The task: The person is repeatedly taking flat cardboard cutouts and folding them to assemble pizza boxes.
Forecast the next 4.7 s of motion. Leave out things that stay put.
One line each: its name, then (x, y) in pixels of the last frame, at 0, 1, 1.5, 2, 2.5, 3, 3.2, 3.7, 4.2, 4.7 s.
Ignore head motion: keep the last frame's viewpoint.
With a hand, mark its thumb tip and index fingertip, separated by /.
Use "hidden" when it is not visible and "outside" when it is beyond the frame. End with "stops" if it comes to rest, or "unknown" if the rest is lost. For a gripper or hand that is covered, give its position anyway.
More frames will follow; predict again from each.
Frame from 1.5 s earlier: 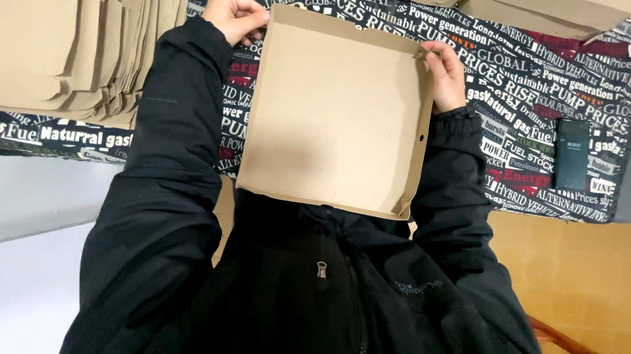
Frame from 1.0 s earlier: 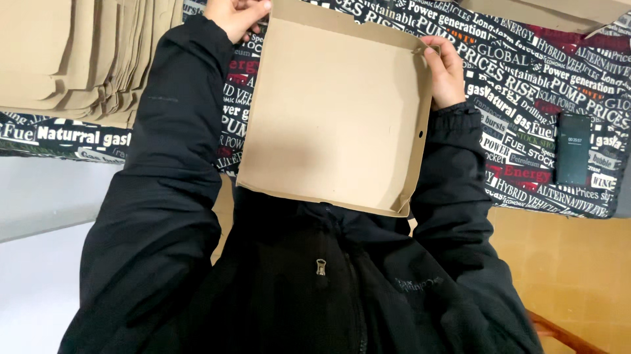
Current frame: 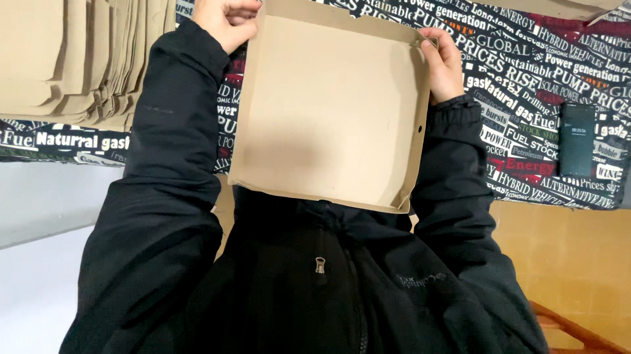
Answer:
cardboard pizza box half: (330, 106) (329, 106) (329, 105) (327, 105) (328, 114) (333, 117) (334, 111) (333, 115) (357, 36) outside
left hand: (258, 24)/(260, 9) (245, 20)/(241, 16) (252, 28)/(249, 22) (251, 24)/(268, 5) (262, 7)/(251, 21) (254, 16)/(262, 5) (266, 39)/(254, 18) (252, 193)/(233, 169) (239, 112)/(243, 72) outside
right hand: (423, 42)/(419, 35) (422, 42)/(419, 37) (423, 42)/(418, 37) (423, 41)/(419, 36) (429, 38)/(420, 41) (426, 39)/(417, 39) (448, 39)/(439, 27) (407, 190)/(417, 172) (439, 140)/(450, 110) (470, 10)/outside

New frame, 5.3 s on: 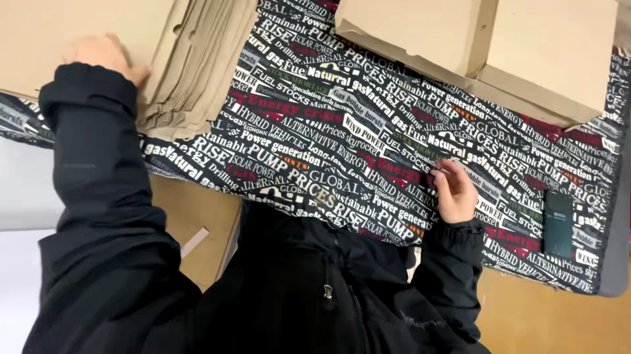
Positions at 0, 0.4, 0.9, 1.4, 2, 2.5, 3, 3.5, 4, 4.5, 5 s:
cardboard pizza box half: (84, 29) (88, 37) (283, 133) (388, 150) (408, 151) (422, 151) (394, 149) (386, 151) (388, 152) (387, 153) (382, 163)
left hand: (150, 59)/(114, 46) (129, 80)/(122, 81) (306, 238)/(296, 234) (277, 255)/(292, 209) (321, 205)/(317, 202) (325, 202)/(335, 188) (309, 89)/(313, 84) (292, 75)/(297, 68) (299, 85)/(303, 75) (294, 90)/(302, 69) (285, 98)/(299, 89)
right hand: (437, 173)/(443, 162) (437, 175)/(439, 165) (340, 209)/(341, 185) (361, 230)/(360, 227) (375, 228)/(365, 221) (372, 227)/(360, 220) (357, 239)/(347, 234) (355, 240)/(346, 234) (355, 239)/(346, 234) (355, 243)/(348, 235) (362, 251)/(351, 244)

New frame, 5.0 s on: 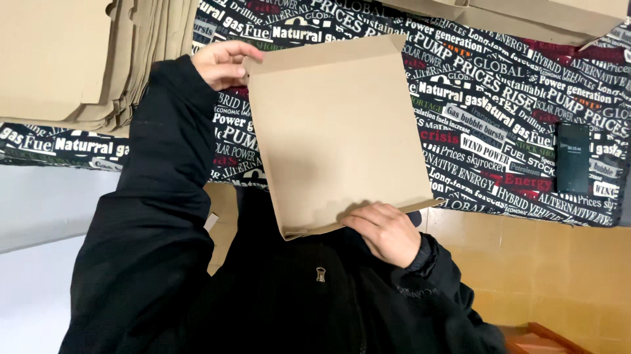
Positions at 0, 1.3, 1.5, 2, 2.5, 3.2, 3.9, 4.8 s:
cardboard pizza box half: (424, 7) (424, 7) (424, 7) outside outside (577, 51) (598, 68) (570, 80)
cardboard pizza box half: (340, 136) (338, 139) (342, 141) (310, 117) (271, 102) (326, 104) (340, 103) (342, 111)
left hand: (247, 71)/(261, 57) (259, 79)/(271, 55) (261, 83)/(274, 59) (221, 59)/(236, 29) (151, 46)/(166, 8) (217, 62)/(234, 32) (231, 52)/(246, 25) (269, 66)/(250, 22)
right hand: (353, 224)/(341, 219) (383, 197)/(370, 173) (455, 41)/(439, 48) outside/(452, 6) outside outside outside outside

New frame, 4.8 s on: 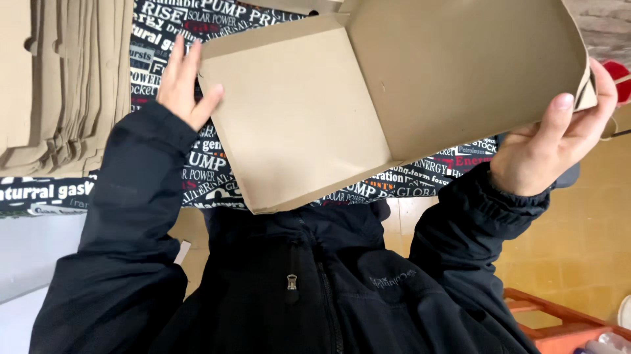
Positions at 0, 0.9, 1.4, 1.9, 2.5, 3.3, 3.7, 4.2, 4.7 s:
cardboard pizza box half: (463, 64) (290, 88) (287, 88) (301, 85) (303, 82) (302, 85) (307, 84) (308, 89) (299, 96)
left hand: (215, 80)/(189, 39) (272, 196)/(244, 150) (238, 193)/(229, 150) (214, 12)/(207, 23) (225, 9)/(214, 14) outside/(236, 1) outside (235, 3)/outside (229, 25)/(228, 41)
right hand: (570, 94)/(594, 66) (254, 194)/(247, 174) (247, 198)/(240, 176) (387, 131)/(406, 116) (381, 128)/(392, 111) (376, 127)/(398, 107) (376, 128)/(396, 107) (377, 123)/(395, 105) (379, 124)/(390, 109)

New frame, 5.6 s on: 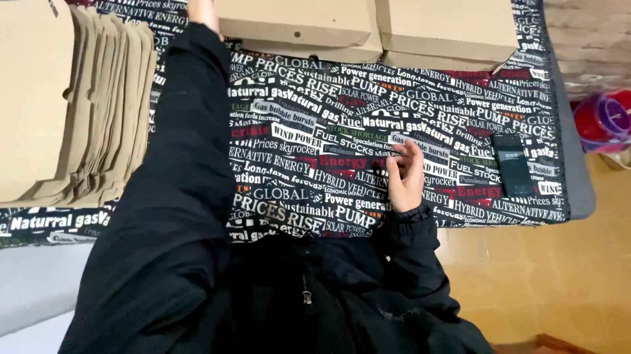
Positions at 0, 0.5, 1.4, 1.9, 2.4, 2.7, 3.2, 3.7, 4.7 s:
cardboard pizza box half: (294, 14) (306, 21) (303, 50) stops
cardboard pizza box half: (32, 90) (32, 90) outside outside (183, 172) (231, 162) (296, 160) (314, 166) (321, 165)
left hand: outside/(217, 15) outside (89, 151)/(66, 135) (66, 170)/(82, 175) (281, 258)/(273, 255) (302, 259)/(302, 253) (238, 232)/(242, 213) (224, 237)/(229, 230) (246, 245)/(253, 232)
right hand: (391, 159)/(407, 142) (389, 162)/(400, 145) (385, 166)/(390, 151) (384, 166)/(386, 154) (370, 160)/(368, 144) (340, 115)/(338, 106) (383, 95)/(380, 84) (404, 94)/(386, 93) (402, 93)/(387, 101)

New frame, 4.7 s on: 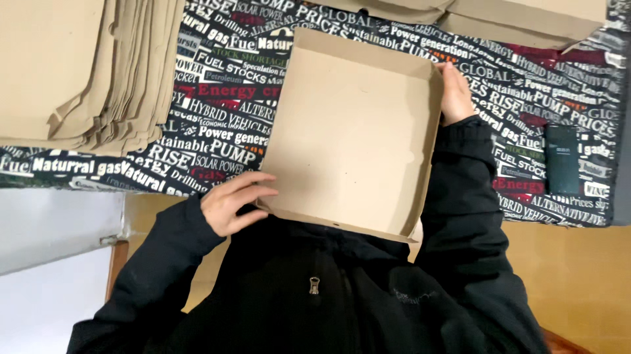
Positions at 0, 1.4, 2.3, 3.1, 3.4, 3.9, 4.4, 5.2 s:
cardboard pizza box half: (353, 136) (372, 113) (401, 119) stops
cardboard pizza box half: (47, 61) (47, 61) outside (48, 139) (95, 131) (99, 127) (175, 121) (263, 106)
left hand: (264, 210)/(272, 198) (296, 170)/(293, 175) (68, 122)/(41, 119) (182, 199)/(190, 190) (210, 212)/(205, 206) (228, 206)/(203, 185) (225, 219)/(220, 223) (231, 216)/(235, 219)
right hand: (450, 62)/(430, 69) (498, 101)/(496, 86) (407, 206)/(415, 189) (254, 179)/(254, 136) (241, 167)/(246, 158) (232, 184)/(239, 172) (384, 126)/(419, 91) (438, 144)/(427, 111)

